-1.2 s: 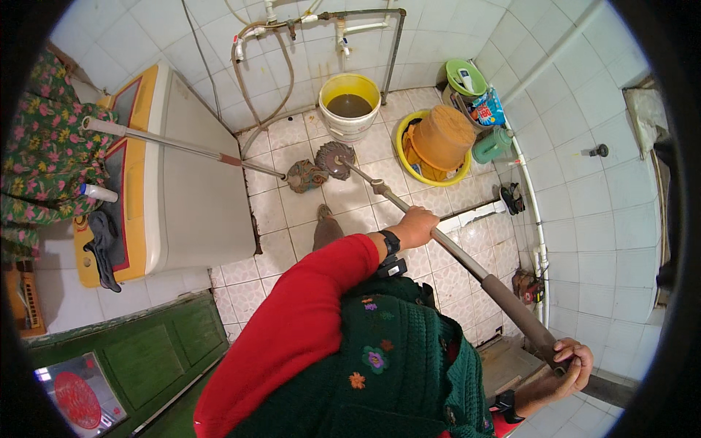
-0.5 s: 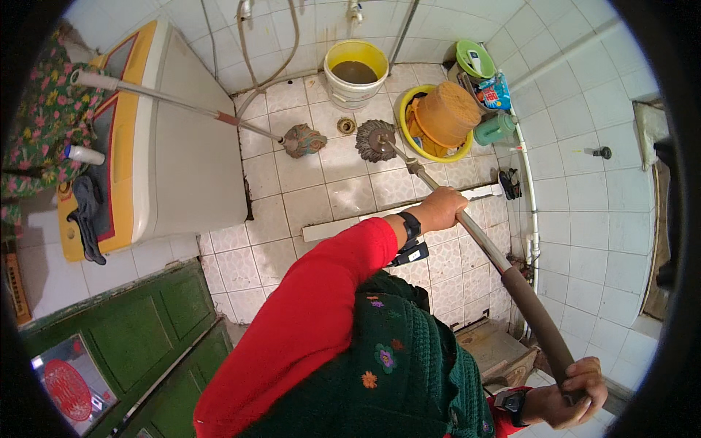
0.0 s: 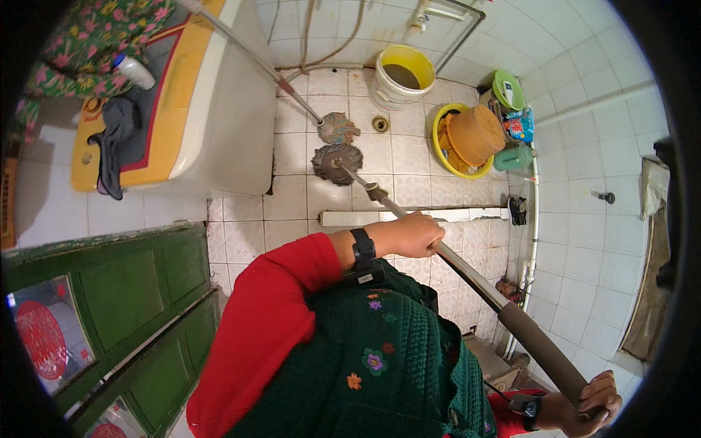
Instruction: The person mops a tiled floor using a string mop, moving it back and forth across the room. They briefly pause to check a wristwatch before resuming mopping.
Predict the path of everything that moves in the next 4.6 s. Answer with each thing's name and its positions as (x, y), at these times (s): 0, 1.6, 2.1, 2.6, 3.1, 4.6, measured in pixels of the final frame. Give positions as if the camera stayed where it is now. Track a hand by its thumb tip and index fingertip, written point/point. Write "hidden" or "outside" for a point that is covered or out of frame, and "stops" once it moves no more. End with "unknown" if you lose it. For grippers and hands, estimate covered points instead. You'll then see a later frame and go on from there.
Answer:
string mop with brown foam grip: (451, 258) (333, 342) (372, 342) (386, 321) (392, 332) (316, 163)
left hand: (432, 250)/(427, 245) (328, 295)/(323, 291) (362, 294)/(354, 290) (379, 261)/(379, 257) (366, 254)/(372, 258) (330, 142)/(331, 145)
right hand: (605, 416)/(612, 397) (498, 433)/(490, 425) (540, 417)/(534, 411) outside outside (344, 285)/(326, 272)

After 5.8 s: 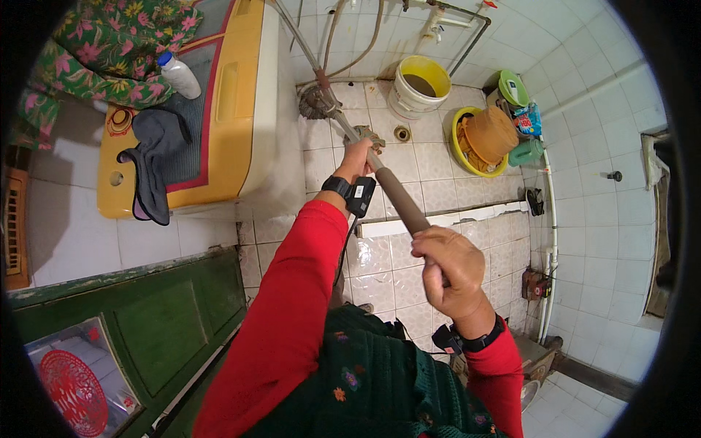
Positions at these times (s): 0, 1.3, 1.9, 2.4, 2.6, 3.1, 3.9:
string mop with brown foam grip: (376, 163) (447, 364) (510, 310) (526, 303) (518, 325) (487, 353) (514, 262)
left hand: (372, 140)/(371, 144) (408, 283)/(408, 287) (480, 258)/(478, 259) (503, 266)/(501, 272) (494, 284)/(489, 292) (448, 294)/(443, 302) (469, 221)/(467, 226)
right hand: (435, 258)/(425, 247) outside (561, 435)/(562, 426) (581, 429)/(575, 424) outside/(584, 437) outside (608, 370)/(604, 360)

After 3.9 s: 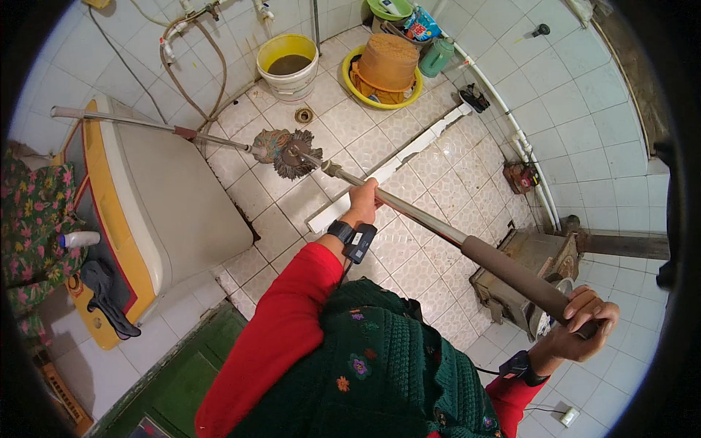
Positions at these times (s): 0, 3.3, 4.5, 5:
mop with pale grip and multicolored head: (161, 126) (152, 196) (161, 209) (160, 205)
left hand: (375, 180)/(376, 187) (148, 184)/(153, 186) (174, 202)/(183, 207) (242, 199)/(235, 190)

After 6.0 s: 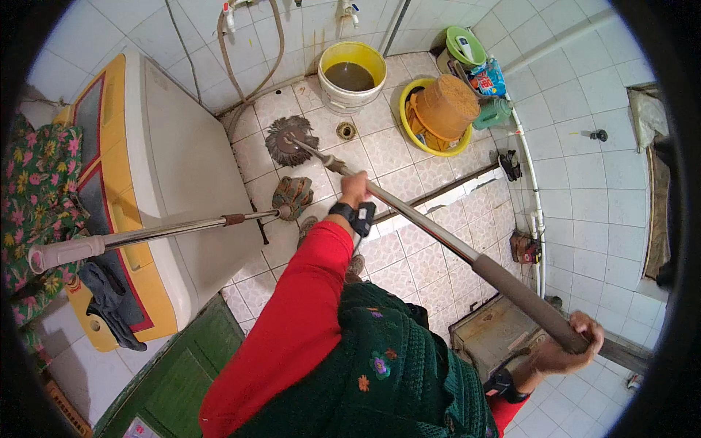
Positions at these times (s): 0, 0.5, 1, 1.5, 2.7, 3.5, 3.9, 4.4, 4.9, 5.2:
string mop with brown foam grip: (422, 222) (432, 258) (450, 261) (397, 189) (393, 217) (414, 222) (384, 174) (432, 272) (486, 332) (467, 300)
left hand: (365, 174)/(363, 175) (389, 210)/(393, 218) (433, 231)/(436, 237) (376, 159)/(381, 164) (363, 184)/(367, 191) (383, 184)/(386, 191) (366, 144)/(369, 151) (400, 223)/(405, 231) (468, 292)/(467, 296) (439, 253)/(437, 256)
right hand: (593, 351)/(594, 324) (555, 354)/(549, 347) (567, 389)/(564, 376) (516, 316)/(505, 311) (583, 315)/(574, 305) (571, 351)/(567, 340) (521, 317)/(517, 309) (552, 386)/(557, 374) (557, 435)/(551, 424) (541, 387)/(542, 379)

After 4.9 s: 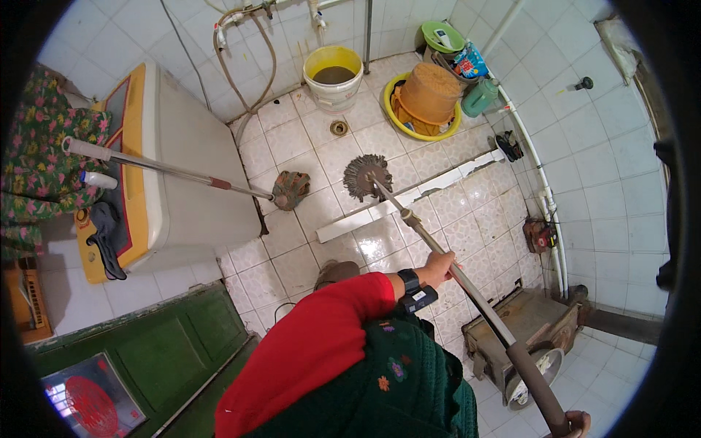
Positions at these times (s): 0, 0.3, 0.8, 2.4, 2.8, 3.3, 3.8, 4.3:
string mop with brown foam grip: (466, 284) (443, 252) (420, 160) (557, 224) (573, 206) (550, 213) (506, 155) (471, 137)
left hand: (451, 252)/(452, 258) (418, 217)/(418, 221) (379, 143)/(381, 148) (500, 202)/(503, 206) (534, 184)/(533, 186) (499, 191)/(501, 197) (459, 149)/(456, 152) (422, 136)/(426, 142)
right hand: (583, 429)/(574, 414) (555, 359)/(555, 349) (534, 217)/(530, 206) (663, 267)/(660, 262) (667, 274)/(663, 272) (665, 255)/(657, 256) (636, 191)/(630, 200) (615, 141)/(609, 150)

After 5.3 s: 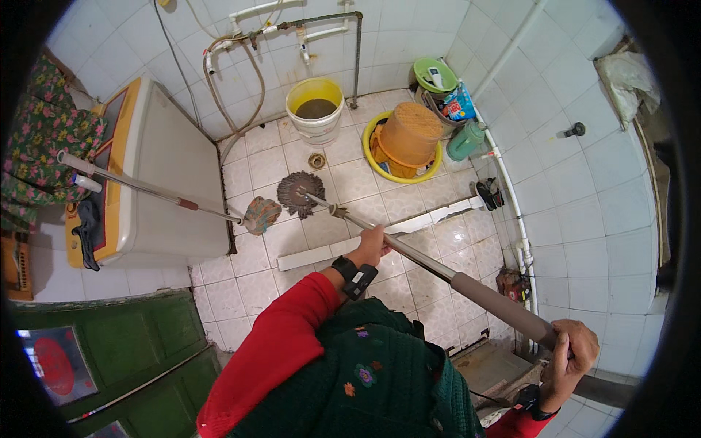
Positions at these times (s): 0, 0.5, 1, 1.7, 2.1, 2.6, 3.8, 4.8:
string mop with brown foam grip: (421, 258) (419, 215) (431, 253) (452, 308) (447, 308) (399, 307) (434, 254) (476, 140)
left hand: (382, 224)/(385, 231) (396, 190)/(396, 195) (392, 222)/(390, 223) (429, 262)/(427, 262) (416, 256)/(413, 258) (357, 269)/(354, 262) (396, 219)/(400, 228) (447, 115)/(449, 119)
right hand: (561, 332)/(561, 329) (544, 310)/(551, 301) (543, 360)/(545, 357) outside outside (524, 403)/(523, 398) (582, 344)/(577, 341) (604, 324)/(606, 306)

